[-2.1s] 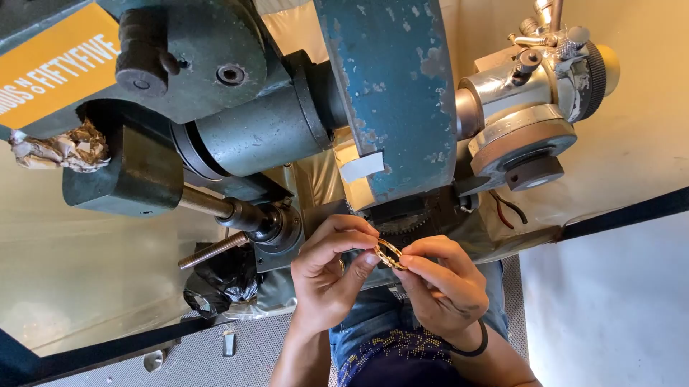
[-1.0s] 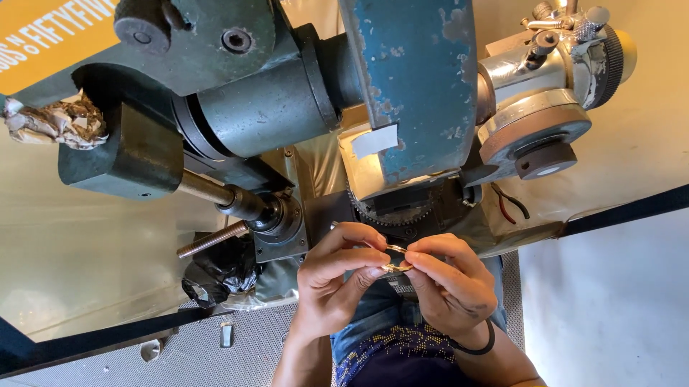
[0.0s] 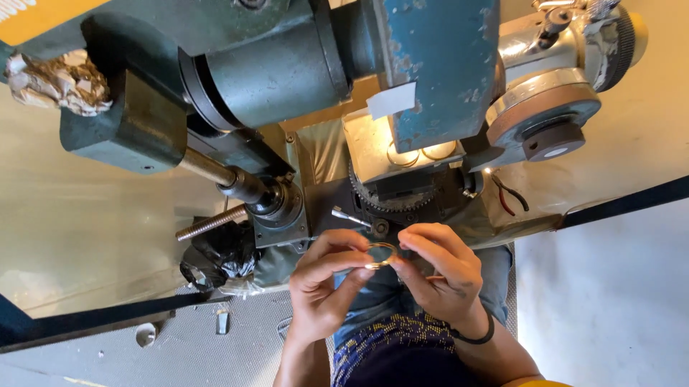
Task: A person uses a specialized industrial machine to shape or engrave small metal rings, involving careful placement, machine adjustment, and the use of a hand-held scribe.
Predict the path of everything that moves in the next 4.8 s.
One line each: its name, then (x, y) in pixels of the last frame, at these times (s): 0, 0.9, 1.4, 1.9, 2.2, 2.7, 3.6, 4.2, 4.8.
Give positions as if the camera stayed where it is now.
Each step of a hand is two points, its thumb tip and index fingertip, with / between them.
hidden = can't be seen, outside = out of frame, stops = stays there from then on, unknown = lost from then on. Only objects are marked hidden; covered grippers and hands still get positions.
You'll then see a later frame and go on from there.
gold metal ring: (380, 256) (331, 244) (337, 245) stops
gold metal ring: (403, 154) (403, 154) (403, 154) (403, 154) (401, 155) (414, 236) (424, 269) (417, 256) (414, 261)
pliers with red and black handles: (506, 192) (506, 192) (506, 192) (506, 192) (506, 192) (506, 192) (506, 192) (501, 188) (537, 206)
left hand: (370, 269)/(370, 261) (331, 253)/(329, 249) (328, 256)/(325, 253) (368, 162)/(355, 169) (387, 161)/(381, 147) (408, 251)/(408, 247) (419, 268)/(412, 285) (421, 281)/(417, 270) (412, 283)/(413, 275)
right hand: (394, 258)/(402, 238) (437, 246)/(437, 237) (428, 242)/(426, 235) (442, 244)/(437, 236) (455, 242)/(450, 236) (426, 254)/(423, 243) (427, 269)/(421, 263) (498, 203)/(515, 199) (525, 218)/(528, 230)

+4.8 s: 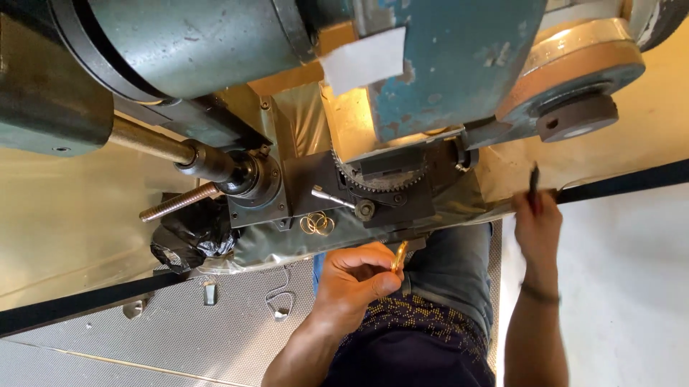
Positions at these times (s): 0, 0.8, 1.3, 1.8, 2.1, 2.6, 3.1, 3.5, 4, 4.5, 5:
gold metal ring: (399, 257) (416, 260) (401, 245) (403, 252) (406, 253) (407, 256) (413, 260) (403, 269) (415, 269) (406, 262) (400, 265)
pliers with red and black handles: (534, 185) (459, 288) (423, 271) (422, 275) (423, 276) (424, 279) (444, 326) (417, 332) (433, 331) (435, 321) (419, 288)
left hand: (397, 281)/(398, 269) (414, 280)/(416, 270) (403, 272)/(403, 267) (405, 279)/(406, 271) (412, 280)/(409, 271) (411, 281)/(411, 274) (410, 283)/(413, 269) (399, 283)/(406, 276) (404, 281)/(413, 276) (407, 280)/(409, 283) (397, 290)/(398, 285)
right hand: (520, 197)/(522, 210) (418, 274)/(432, 268) (432, 261)/(428, 245) (415, 273)/(425, 248) (417, 272)/(423, 249) (418, 276)/(423, 253) (423, 290)/(441, 282) (412, 290)/(416, 286) (417, 291)/(424, 286) (417, 292)/(421, 284) (420, 279)/(425, 255)

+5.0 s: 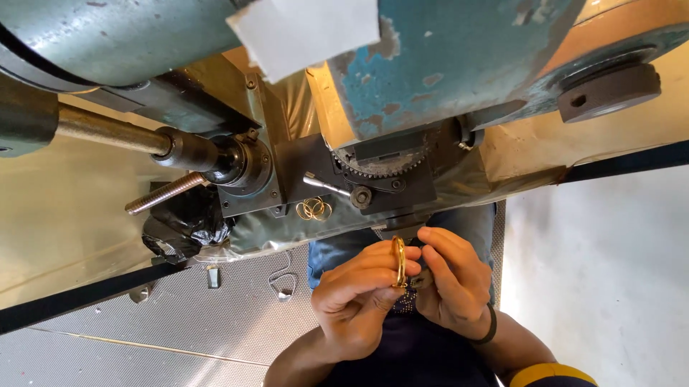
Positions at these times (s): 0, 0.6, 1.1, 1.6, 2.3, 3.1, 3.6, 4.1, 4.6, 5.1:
gold metal ring: (399, 262) (402, 256) (404, 258) (405, 258) (406, 255) (404, 264) (407, 270) (396, 266) (386, 265) (385, 266)
pliers with red and black handles: (421, 282) (418, 279) (418, 279) (419, 281) (418, 278) (412, 314) (417, 293) (422, 276) (415, 275) (453, 271)
left hand: (396, 289)/(398, 284) (403, 283)/(402, 276) (403, 282)/(407, 277) (405, 283)/(407, 280) (405, 281)/(409, 276) (404, 285)/(411, 278) (402, 272)/(407, 265) (385, 268)/(399, 270) (382, 262)/(397, 261) (394, 250)/(401, 256)
right hand: (422, 272)/(426, 247) (419, 269)/(422, 248) (418, 268)/(421, 249) (417, 268)/(422, 250) (416, 266)/(420, 250) (417, 290)/(415, 272) (412, 272)/(415, 272) (412, 267)/(404, 260) (409, 270)/(399, 253) (413, 260)/(425, 260)

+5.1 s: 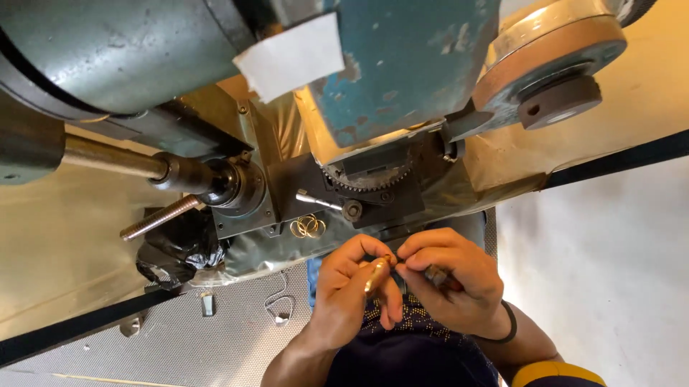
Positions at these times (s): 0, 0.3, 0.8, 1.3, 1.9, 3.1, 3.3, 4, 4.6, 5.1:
gold metal ring: (376, 276) (381, 274) (381, 277) (367, 292) (379, 301) (369, 283) (380, 283) (386, 284) hidden hidden
pliers with red and black handles: (439, 276) (436, 280) (420, 289) (425, 273) (403, 274) (435, 272) (430, 279) (425, 272) (476, 224) (464, 220)
left hand: (384, 260)/(390, 265) (392, 259)/(396, 263) (387, 263)/(392, 270) (362, 265)/(372, 265) (372, 275)/(381, 270) (376, 266)/(380, 255) (385, 269)/(395, 267) (384, 267)/(394, 274) (337, 142)/(326, 115) (341, 137)/(342, 150)
right hand: (401, 268)/(412, 266) (399, 268)/(410, 269) (390, 277)/(398, 277) (418, 262)/(416, 240) (411, 261)/(406, 238) (411, 271)/(416, 241) (400, 277)/(402, 256) (403, 268)/(396, 257) (459, 223)/(454, 214) (449, 220)/(444, 213)

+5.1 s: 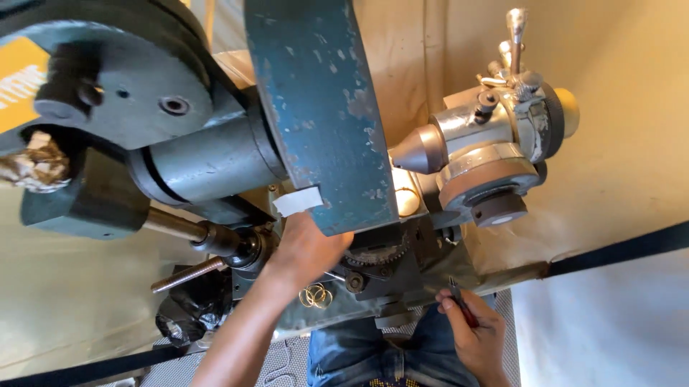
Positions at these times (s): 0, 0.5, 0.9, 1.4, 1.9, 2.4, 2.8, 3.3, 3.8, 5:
gold metal ring: hidden (390, 285) (375, 289) (376, 288) (382, 302) (380, 293) (375, 301) (369, 297) (374, 301) (381, 310)
pliers with red and black handles: (461, 302) (441, 308) (388, 331) (406, 326) (418, 338) (435, 332) (420, 349) (424, 337) (395, 322) (419, 368)
left hand: (348, 219)/(348, 230) (385, 308)/(389, 306) (378, 308)/(381, 299) (378, 307)/(382, 304) (383, 326)/(381, 321) (380, 312)/(382, 309) (375, 318)/(376, 319) (367, 318)/(367, 322) (369, 322)/(374, 323) (371, 327)/(380, 323)
right hand: (447, 301)/(442, 293) (401, 305)/(410, 302) (379, 318)/(385, 307) (386, 312)/(392, 307) (397, 327)/(399, 319) (402, 325)/(404, 315) (395, 333)/(398, 328) (398, 333)/(404, 311) (399, 318)/(397, 290) (398, 342)/(414, 315)

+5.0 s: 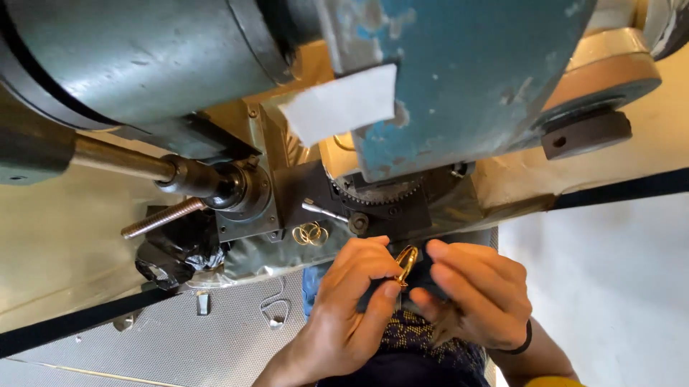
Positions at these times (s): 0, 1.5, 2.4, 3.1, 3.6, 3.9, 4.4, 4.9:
gold metal ring: (405, 266) (388, 288) (394, 308) (392, 309) (382, 297) (382, 300) (395, 304) hidden
pliers with red and black handles: (446, 325) (437, 301) (412, 279) (409, 281) (417, 300) (412, 306) (436, 297) (463, 262)
left hand: (394, 286)/(402, 279) (395, 275)/(402, 283) (384, 284)/(389, 275) (380, 288)/(385, 278) (389, 281)/(401, 285) (389, 287)/(398, 297) (403, 291)/(413, 302) (359, 150)/(342, 104)
right hand: (419, 295)/(441, 268) (404, 286)/(414, 288) (425, 262)/(415, 248) (426, 270)/(408, 252) (400, 291)/(401, 270) (398, 299)/(400, 280) (412, 292)/(408, 283) (445, 256)/(439, 250)

